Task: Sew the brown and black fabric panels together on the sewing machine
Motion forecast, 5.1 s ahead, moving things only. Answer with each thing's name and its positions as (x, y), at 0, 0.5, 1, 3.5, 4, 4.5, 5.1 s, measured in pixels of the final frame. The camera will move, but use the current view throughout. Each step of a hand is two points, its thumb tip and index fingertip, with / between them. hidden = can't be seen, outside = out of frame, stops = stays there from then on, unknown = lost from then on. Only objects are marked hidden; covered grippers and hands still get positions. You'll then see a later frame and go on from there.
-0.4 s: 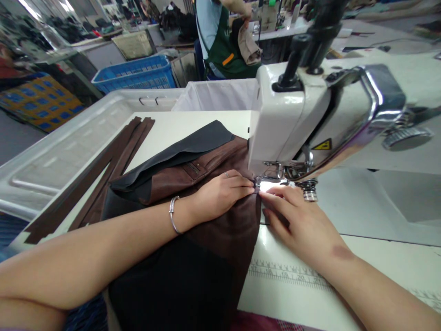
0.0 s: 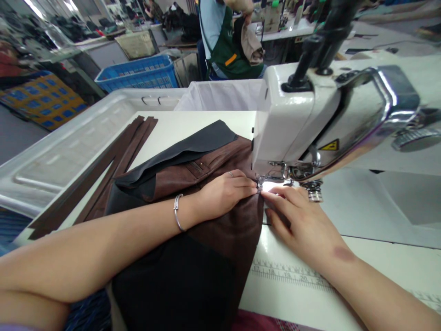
brown and black fabric panel with tan pocket: (192, 232) (193, 229) (193, 229) outside (358, 301) outside (298, 282)
left hand: (251, 197)/(262, 194) (252, 189)/(261, 191) (250, 192)/(261, 194) (341, 293)/(310, 220) (325, 283)/(305, 210) (160, 291)/(157, 248) (276, 277)/(273, 216)

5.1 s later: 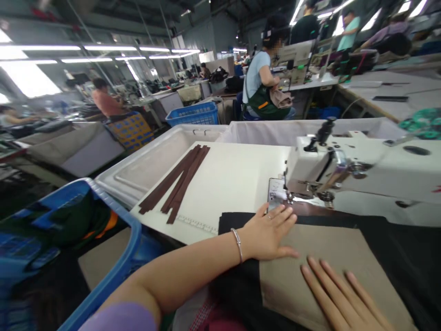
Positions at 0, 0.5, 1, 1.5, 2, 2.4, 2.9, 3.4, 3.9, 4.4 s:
brown and black fabric panel with tan pocket: (320, 271) (314, 267) (309, 263) (353, 273) (339, 279) (330, 271) (331, 270) (328, 269) (328, 267) (327, 272)
brown fabric strip: hidden (181, 179) (216, 198) (262, 268) (294, 269) (291, 262) (293, 261) (295, 260) (297, 259) (299, 264)
left hand: (302, 264)/(300, 222) (185, 185)/(181, 183) (218, 209)/(215, 216) (257, 209)/(264, 201) (287, 236)/(296, 222) (281, 229)/(291, 216) (283, 227)/(293, 217) (286, 225)/(293, 216) stops

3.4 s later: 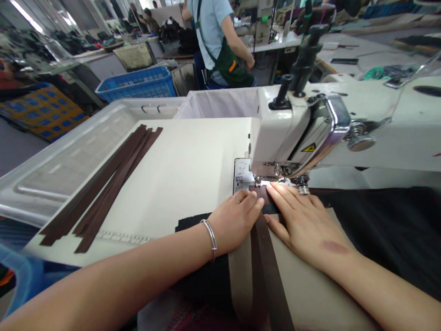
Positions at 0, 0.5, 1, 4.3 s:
brown and black fabric panel with tan pocket: (303, 262) (303, 260) (302, 264) (347, 292)
right hand: (270, 214)/(269, 187) (271, 214)/(272, 187) (270, 213)/(270, 186) outside

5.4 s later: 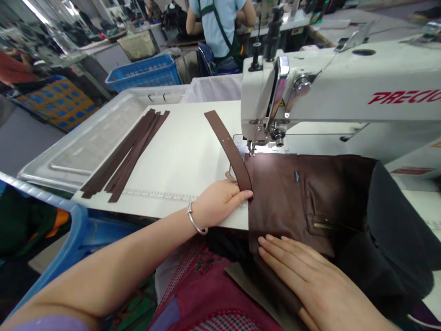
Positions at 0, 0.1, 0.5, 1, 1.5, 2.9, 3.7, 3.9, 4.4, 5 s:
brown and black fabric panel with tan pocket: (324, 225) (324, 223) (319, 216) (316, 201) (316, 194) (270, 222) (272, 227) (271, 230) (277, 222) (277, 214)
brown fabric strip: (238, 165) (243, 167) (252, 225) (253, 219) (261, 211) (248, 200) (247, 177) (243, 174) (249, 188) (250, 176)
left hand: (254, 196)/(248, 206) (256, 207)/(254, 208) (247, 219)/(259, 206) (247, 195)/(258, 186) (249, 175)/(257, 169) (202, 185)/(199, 178) (247, 192)/(247, 196) (245, 185)/(246, 193) (244, 209)/(254, 203) (245, 189)/(253, 186)
right hand: (311, 294)/(261, 256) (306, 290)/(262, 256) (288, 270)/(262, 253) (298, 251)/(259, 225) (285, 217)/(259, 204) (268, 220)/(265, 221) (268, 221)/(254, 209) (266, 221)/(255, 210) (274, 223)/(261, 214) (272, 201)/(261, 196)

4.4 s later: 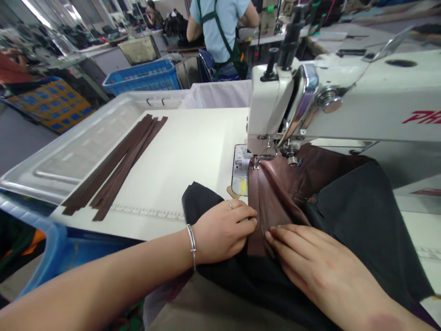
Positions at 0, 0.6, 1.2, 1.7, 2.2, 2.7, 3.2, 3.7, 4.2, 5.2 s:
brown and black fabric panel with tan pocket: (289, 253) (288, 241) (292, 231) (296, 224) (286, 214) (282, 221) (281, 219) (280, 220) (280, 215) (280, 214)
brown fabric strip: (254, 207) (255, 192) (253, 185) (252, 181) (255, 181) (255, 177) (254, 177) (253, 171) (258, 166) (259, 165)
left hand: (250, 234)/(260, 226) (249, 209)/(258, 204) unknown
right hand: (286, 254)/(268, 241) (282, 226)/(268, 217) unknown

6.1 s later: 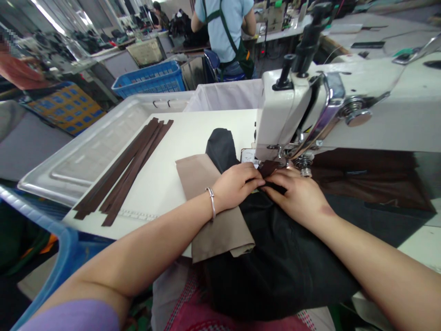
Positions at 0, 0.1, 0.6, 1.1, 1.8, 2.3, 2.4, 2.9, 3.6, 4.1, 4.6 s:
brown and black fabric panel with tan pocket: (289, 230) (290, 229) (290, 229) (292, 229) (288, 235) (290, 232) (291, 227) (285, 230) (283, 232) (287, 224) (285, 222)
brown fabric strip: (267, 170) (268, 171) (264, 181) (261, 190) (259, 178) (258, 181) (260, 180) (262, 182) (263, 198) (263, 188) (263, 183)
left hand: (265, 181)/(261, 186) (266, 186)/(263, 188) (257, 190)/(257, 191) (256, 195)/(262, 184) (265, 178)/(254, 187) (259, 200)/(255, 182) (259, 199)/(258, 180) (264, 185)/(253, 196) (260, 199)/(262, 198) (259, 197)/(261, 198) (259, 186)/(261, 188)
right hand: (266, 186)/(264, 184) (267, 187)/(265, 185) (268, 193)/(264, 191) (270, 207)/(263, 199) (274, 216)/(262, 200) (274, 215)/(263, 204) (274, 214)/(262, 205) (276, 217)/(262, 202) (277, 215)/(269, 201) (276, 212)/(266, 197) (275, 200)/(266, 186)

